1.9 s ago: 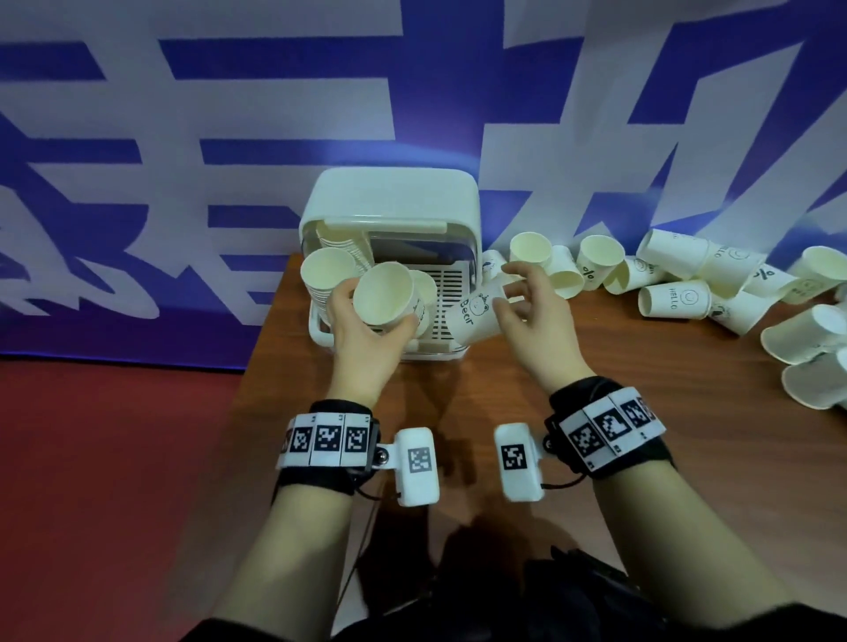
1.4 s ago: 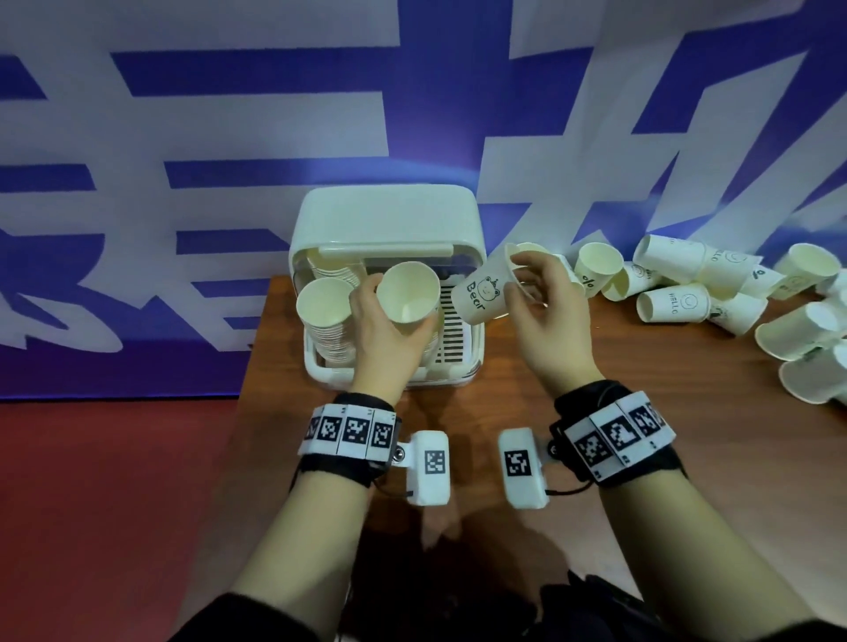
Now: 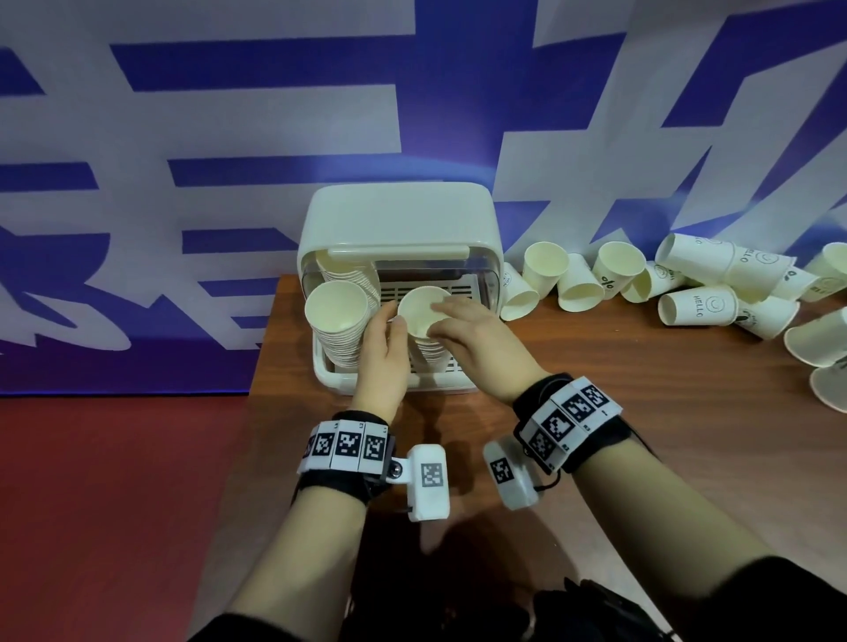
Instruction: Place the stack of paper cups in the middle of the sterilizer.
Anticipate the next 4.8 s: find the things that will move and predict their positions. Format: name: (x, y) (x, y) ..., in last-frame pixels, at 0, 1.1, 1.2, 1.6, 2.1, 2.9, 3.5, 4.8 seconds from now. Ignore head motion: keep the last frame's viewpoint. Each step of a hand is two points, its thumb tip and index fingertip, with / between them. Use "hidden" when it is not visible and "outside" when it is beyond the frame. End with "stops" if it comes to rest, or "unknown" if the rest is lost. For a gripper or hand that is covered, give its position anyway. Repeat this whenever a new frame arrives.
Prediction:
paper cup with blue logo: (831, 384) (831, 384) (831, 384) (831, 384) (831, 384) (841, 383) (815, 393) (668, 388)
paper cup with HELLO smiley: outside outside outside outside outside outside outside (769, 394)
left hand: (396, 316)/(396, 297) (427, 325)/(406, 300) (439, 325)/(419, 298) (579, 359)/(554, 324) (733, 391)/(706, 347) outside outside (766, 417)/(687, 343)
right hand: (439, 338)/(432, 337) (475, 350)/(478, 310) (490, 355)/(490, 314) (626, 402)/(614, 361) (817, 402)/(805, 371) outside outside (824, 404)/(806, 368)

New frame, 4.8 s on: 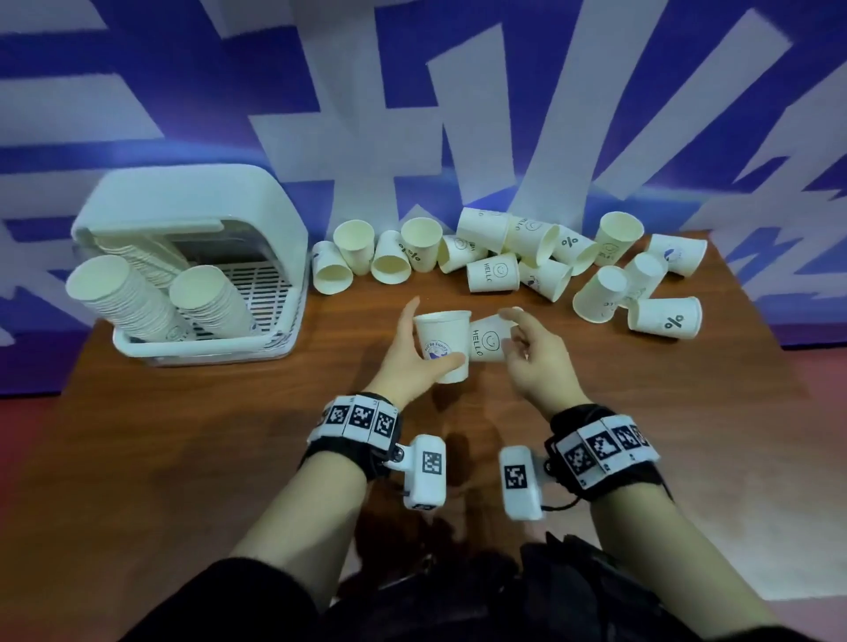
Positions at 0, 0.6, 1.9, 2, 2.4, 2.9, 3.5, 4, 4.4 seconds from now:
paper cup with blue logo: (445, 344) (332, 347) (204, 274) (205, 279) (218, 291) hidden hidden hidden hidden
paper cup with HELLO smiley: (490, 339) (357, 329) (249, 260) (240, 249) (179, 247) (189, 272) (205, 284) hidden hidden
left hand: (464, 355)/(419, 297) (298, 325)/(293, 318) (182, 280)/(153, 263) (188, 286)/(149, 263) (197, 296)/(170, 269) (173, 309)/(155, 270) (162, 291)/(170, 271) (158, 290)/(153, 271) (212, 289)/(206, 262)
right hand: (507, 340)/(499, 311) (360, 331)/(349, 303) (243, 257)/(244, 241) (231, 250)/(231, 237) (171, 253)/(167, 241) (181, 294)/(180, 290) (186, 296)/(202, 265) (195, 297)/(215, 260) (261, 313)/(271, 276)

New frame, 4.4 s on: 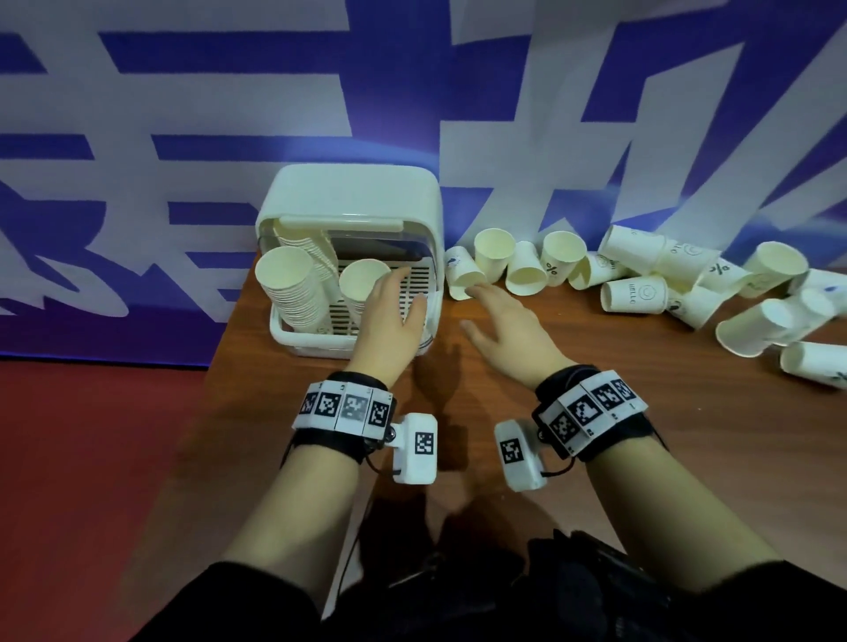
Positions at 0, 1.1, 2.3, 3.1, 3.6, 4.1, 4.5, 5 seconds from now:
paper cup with HELLO smiley: (753, 327) (753, 327) (739, 355) (683, 329) (569, 323) (457, 288) (358, 247) (369, 270)
paper cup with percent sign: (817, 363) (792, 371) (746, 388) (681, 347) (592, 318) (502, 287) (456, 252) (448, 243)
white paper cup with small logo: (693, 304) (716, 301) (700, 305) stops
left hand: (416, 291)/(404, 262) (765, 315)/(753, 288) (775, 364)/(758, 334) (698, 339)/(669, 309) (604, 340)/(581, 270) (472, 302)/(434, 253) (376, 260)/(324, 210) (381, 283)/(341, 236)
right hand: (460, 319)/(464, 282) outside outside (773, 344)/(764, 324) (643, 321)/(634, 300) (524, 284)/(513, 263) (453, 246)/(447, 224) (428, 237)/(424, 214)

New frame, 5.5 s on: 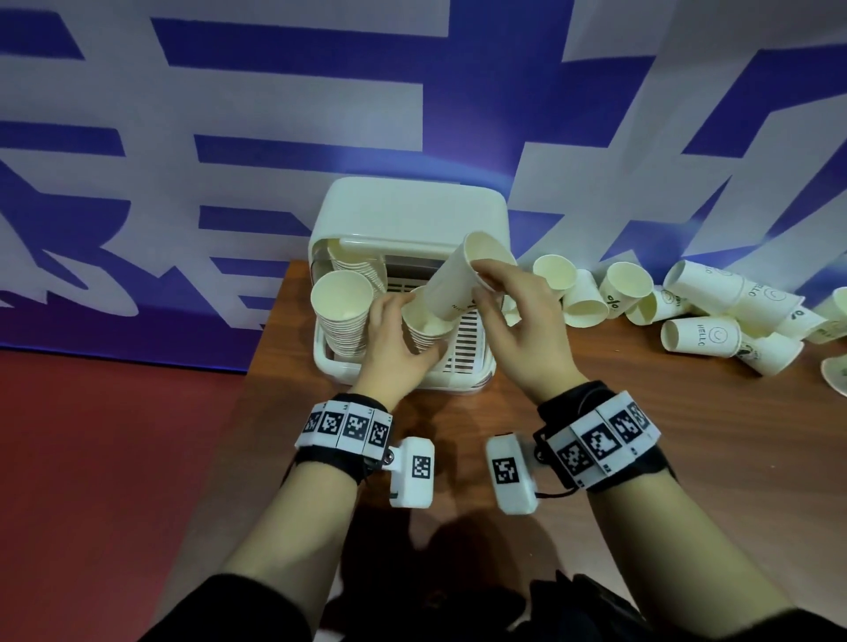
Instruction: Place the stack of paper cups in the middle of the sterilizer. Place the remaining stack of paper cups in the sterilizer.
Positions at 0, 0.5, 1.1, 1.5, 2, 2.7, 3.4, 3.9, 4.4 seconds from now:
stack of paper cups: (429, 331) (431, 323) (432, 326) (432, 328) (433, 316) (422, 288) (414, 288) (408, 288) (403, 292)
paper cup with percent sign: (463, 277) (433, 302) (431, 310) hidden hidden hidden hidden hidden hidden
left hand: (446, 339)/(413, 294) (401, 317)/(402, 298) (404, 314)/(404, 296) (400, 313)/(397, 297) (420, 316)/(425, 309) (415, 310)/(390, 279) (406, 301)/(398, 297) (407, 303)/(394, 301) (441, 325)/(429, 312)
right hand: (482, 292)/(475, 265) (433, 329)/(419, 320) (430, 330)/(442, 288) (429, 343)/(463, 284) (433, 349)/(445, 308) (443, 296)/(439, 278) (433, 290)/(430, 280) (433, 297)/(434, 282) (481, 320)/(470, 313)

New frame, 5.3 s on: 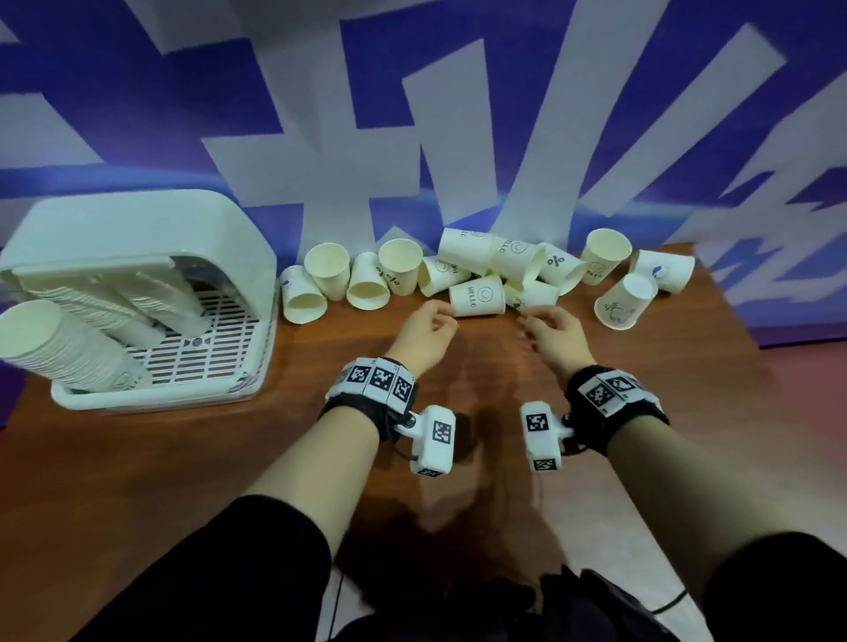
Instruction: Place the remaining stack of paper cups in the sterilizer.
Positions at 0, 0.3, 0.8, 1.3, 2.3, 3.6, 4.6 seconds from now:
paper cup with HELLO smiley: (516, 259) (516, 259) (526, 258) (527, 259) (499, 263) (215, 364) (174, 352)
paper cup with bear print: (625, 300) (638, 293) (632, 295) (628, 294) (584, 289) (296, 353) (163, 317)
left hand: (453, 319)/(454, 311) (522, 292)/(506, 278) (537, 257)/(509, 234) (534, 260)/(513, 237) (483, 260)/(490, 255) (174, 367)/(171, 364) (147, 350)/(145, 354)
right hand: (523, 320)/(517, 316) (614, 314)/(619, 306) (610, 312)/(650, 306) (605, 310)/(642, 304) (568, 309)/(605, 287) (298, 359)/(320, 330) (162, 338)/(187, 305)

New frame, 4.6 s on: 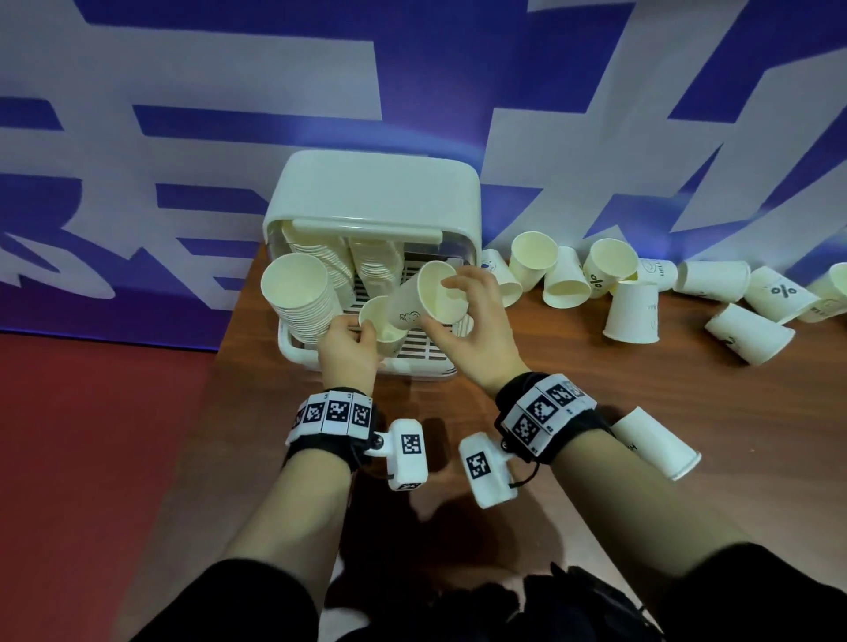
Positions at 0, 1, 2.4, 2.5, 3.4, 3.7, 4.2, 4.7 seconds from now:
paper cup with HELLO smiley: (383, 324) (404, 339) (413, 340) stops
paper cup with bear print: (426, 297) (409, 326) stops
paper cup with HELLO smiley: (656, 443) (656, 443) (685, 441) (686, 437) (689, 429) (686, 428) (652, 412) (574, 392)
white paper cup with small logo: (749, 334) (749, 334) (749, 334) (749, 334) (747, 333) (764, 352) (745, 352) (660, 328)
left hand: (369, 320)/(366, 324) (385, 327)/(385, 325) (699, 431)/(680, 408) (717, 441)/(692, 403) (732, 414)/(701, 400) (723, 395)/(697, 398) (663, 371)/(641, 376) (560, 355)/(550, 356)
right hand: (421, 318)/(441, 287) (399, 353)/(410, 296) (753, 394)/(746, 369) (779, 394)/(771, 372) (776, 354)/(769, 353) (785, 364)/(777, 366) (768, 363)/(771, 366) (686, 344)/(694, 342)

